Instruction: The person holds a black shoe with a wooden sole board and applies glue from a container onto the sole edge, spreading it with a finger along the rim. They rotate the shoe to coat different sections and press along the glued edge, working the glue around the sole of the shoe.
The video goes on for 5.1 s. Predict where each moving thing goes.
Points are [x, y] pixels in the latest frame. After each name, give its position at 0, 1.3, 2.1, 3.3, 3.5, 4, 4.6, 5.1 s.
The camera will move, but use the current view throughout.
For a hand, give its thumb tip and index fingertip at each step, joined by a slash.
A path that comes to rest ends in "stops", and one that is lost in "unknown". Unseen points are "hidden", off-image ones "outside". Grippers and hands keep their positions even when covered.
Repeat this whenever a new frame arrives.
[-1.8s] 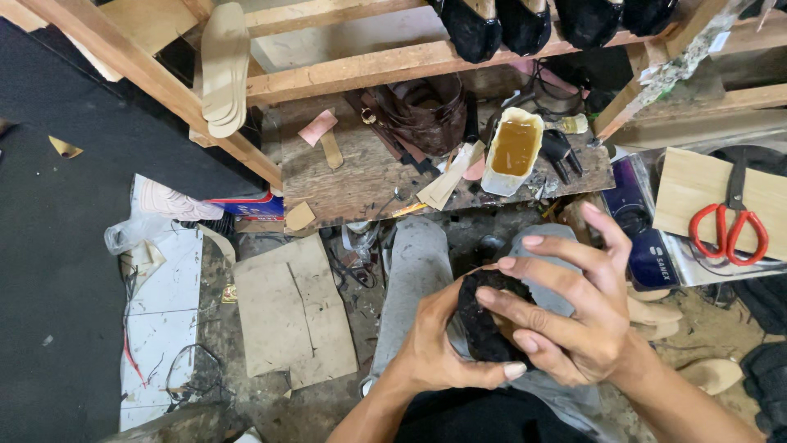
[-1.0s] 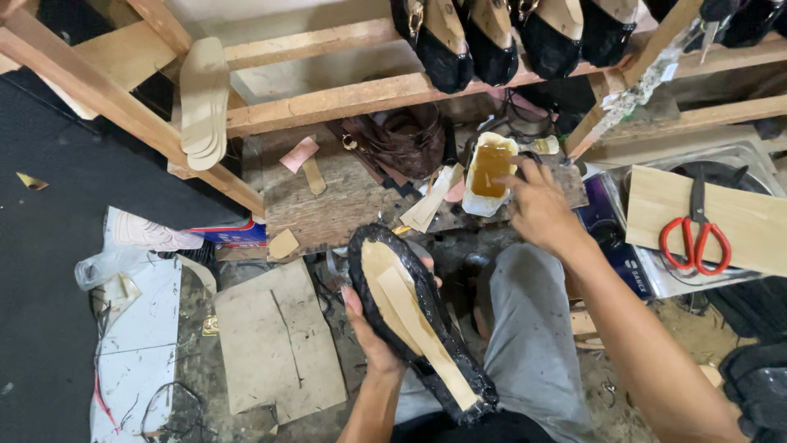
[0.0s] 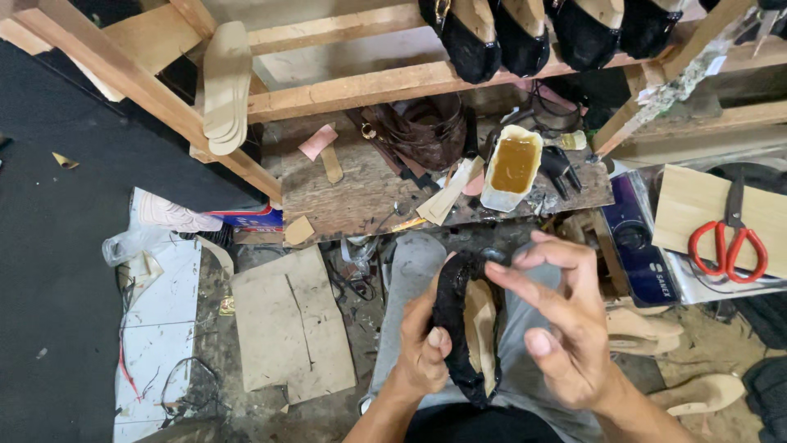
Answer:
black shoe with tan sole board: [470, 327] [473, 338] [474, 343] [469, 343] [470, 341] stops
left hand: [441, 334]/[454, 264] [448, 338]/[464, 261] [447, 327]/[468, 261] [433, 308]/[460, 263] [441, 305]/[459, 259] [451, 320]/[454, 258] [460, 317]/[462, 251] [464, 322]/[465, 253]
right hand: [535, 330]/[503, 267] [507, 337]/[488, 285] [504, 335]/[480, 283] [486, 335]/[471, 296] [487, 330]/[474, 298] [495, 322]/[486, 291] [497, 315]/[488, 286] [503, 311]/[499, 281]

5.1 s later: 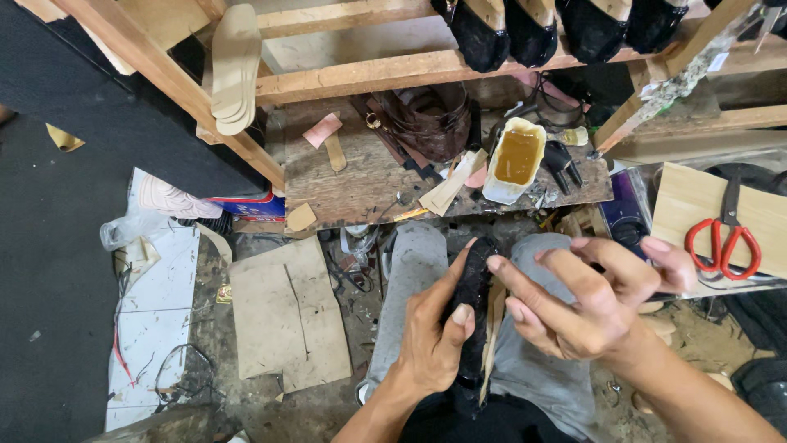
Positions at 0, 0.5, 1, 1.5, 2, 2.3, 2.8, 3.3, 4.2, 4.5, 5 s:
black shoe with tan sole board: [476, 324] [475, 324] [475, 330] [476, 365] [487, 408] [479, 388] [469, 407] [472, 394] [464, 321] [470, 300] [492, 272]
left hand: [467, 306]/[468, 242] [467, 306]/[467, 241] [462, 312]/[468, 245] [460, 358]/[467, 265] [459, 421]/[486, 302] [435, 390]/[484, 304] [414, 420]/[484, 315] [433, 401]/[479, 293] [418, 293]/[459, 266] [405, 257]/[448, 236] [464, 295]/[470, 218]
right hand: [505, 298]/[502, 268] [504, 304]/[493, 273] [518, 303]/[495, 274] [529, 353]/[503, 319] [559, 422]/[538, 381] outside/[537, 434] outside [516, 438]/[500, 394] [711, 301]/[670, 217] [622, 314]/[613, 231] [637, 330]/[596, 258]

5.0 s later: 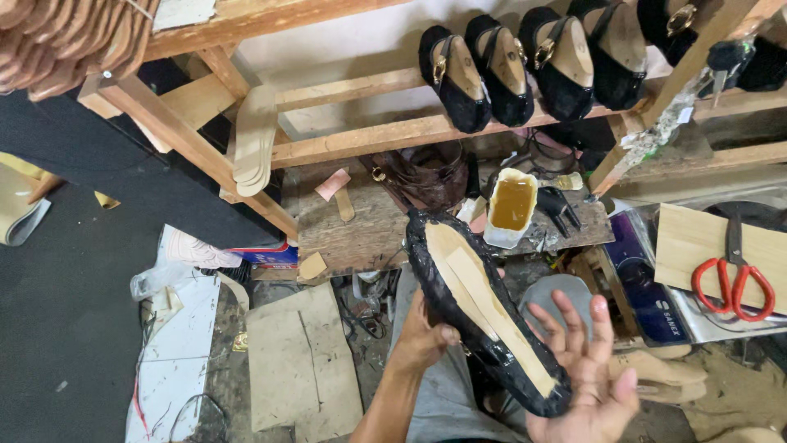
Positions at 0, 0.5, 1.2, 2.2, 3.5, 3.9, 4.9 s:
black shoe with tan sole board: [484, 313] [423, 352] [452, 353] [463, 360] [459, 364] [459, 365] [433, 348]
left hand: [457, 336]/[463, 261] [384, 352]/[397, 319] [426, 360]/[425, 301] [436, 372]/[440, 304] [428, 369]/[444, 305] [426, 371]/[443, 307] [381, 341]/[414, 314]
right hand: [630, 369]/[589, 297] [535, 229]/[512, 202] [540, 278]/[519, 249] [499, 356]/[476, 288] [495, 389]/[470, 332] [498, 389]/[467, 341] [533, 237]/[513, 216]

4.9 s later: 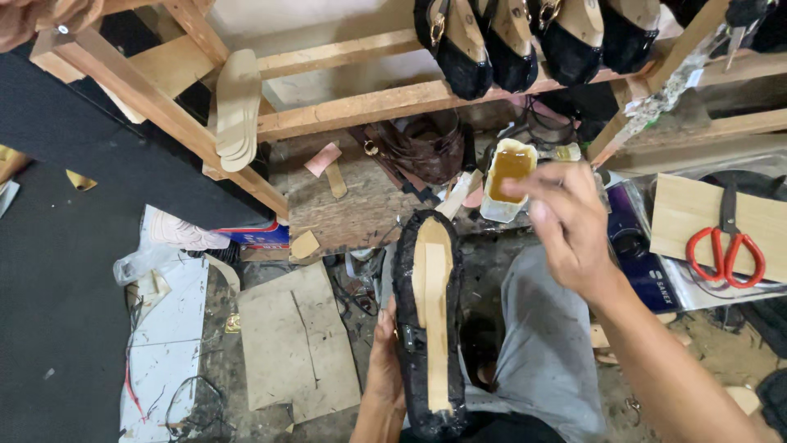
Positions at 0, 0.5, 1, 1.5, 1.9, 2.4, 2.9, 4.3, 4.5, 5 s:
black shoe with tan sole board: [430, 322] [423, 328] [456, 329] [457, 333] [460, 336] stops
left hand: [379, 317]/[410, 289] [386, 329]/[404, 292] [420, 346]/[436, 284] [423, 345]/[439, 285] [424, 349]/[443, 286] [424, 342]/[444, 288] [422, 340]/[443, 290] [421, 336]/[443, 284] [421, 337]/[444, 286] [425, 341]/[445, 288]
right hand: [534, 207]/[514, 186] [529, 199]/[513, 190] [496, 342]/[471, 270] [505, 353]/[473, 286] [507, 359]/[475, 297] [498, 380]/[470, 323] [496, 396]/[467, 344] [484, 394]/[458, 357] [489, 379]/[463, 342] [493, 357]/[470, 320]

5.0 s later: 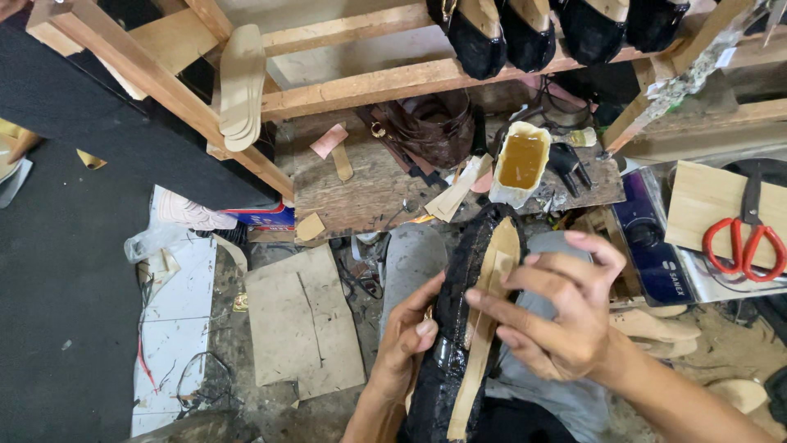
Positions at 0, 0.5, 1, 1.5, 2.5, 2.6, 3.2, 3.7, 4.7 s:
black shoe with tan sole board: [467, 324] [465, 326] [466, 327] [470, 327] [433, 305] [432, 304] [442, 294] [454, 309] [447, 303]
left hand: [429, 325]/[452, 273] [430, 330]/[452, 275] [430, 330]/[452, 276] [432, 333]/[456, 278] [387, 297]/[445, 282] [387, 295]/[444, 279] [404, 282]/[435, 258] [422, 301]/[448, 267] [415, 295]/[440, 264]
right hand: [499, 343]/[476, 306] [501, 327]/[480, 290] [501, 337]/[477, 297] [505, 336]/[478, 301] [540, 190]/[517, 171] [544, 183]/[530, 167] [494, 320]/[443, 331] [524, 264]/[472, 242] [506, 269]/[463, 263]

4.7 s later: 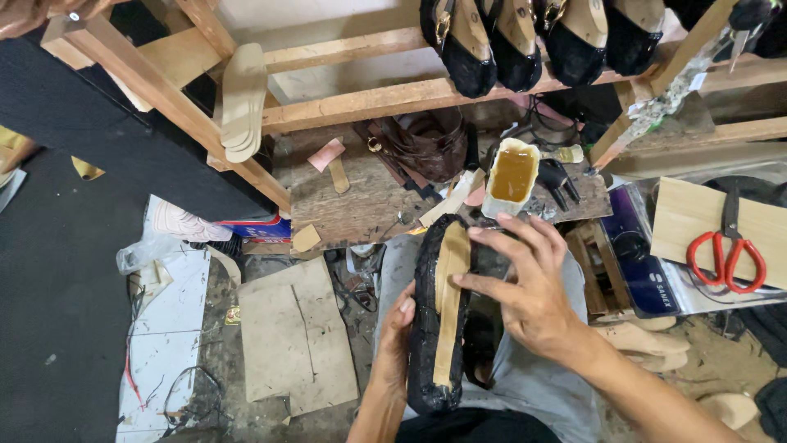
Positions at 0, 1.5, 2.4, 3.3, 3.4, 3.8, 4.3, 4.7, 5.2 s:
black shoe with tan sole board: [440, 314] [407, 278] hidden [453, 284] [454, 286] [452, 284] [449, 284] [427, 284] [426, 279]
left hand: [409, 305]/[434, 275] [398, 324]/[355, 281] unknown
right hand: [497, 280]/[457, 274] [531, 204]/[509, 189] [505, 327]/[478, 269] [494, 351]/[461, 309] [489, 333]/[468, 294] [493, 362]/[459, 324] [490, 358]/[453, 326] [533, 207]/[518, 183] [524, 220]/[510, 214]

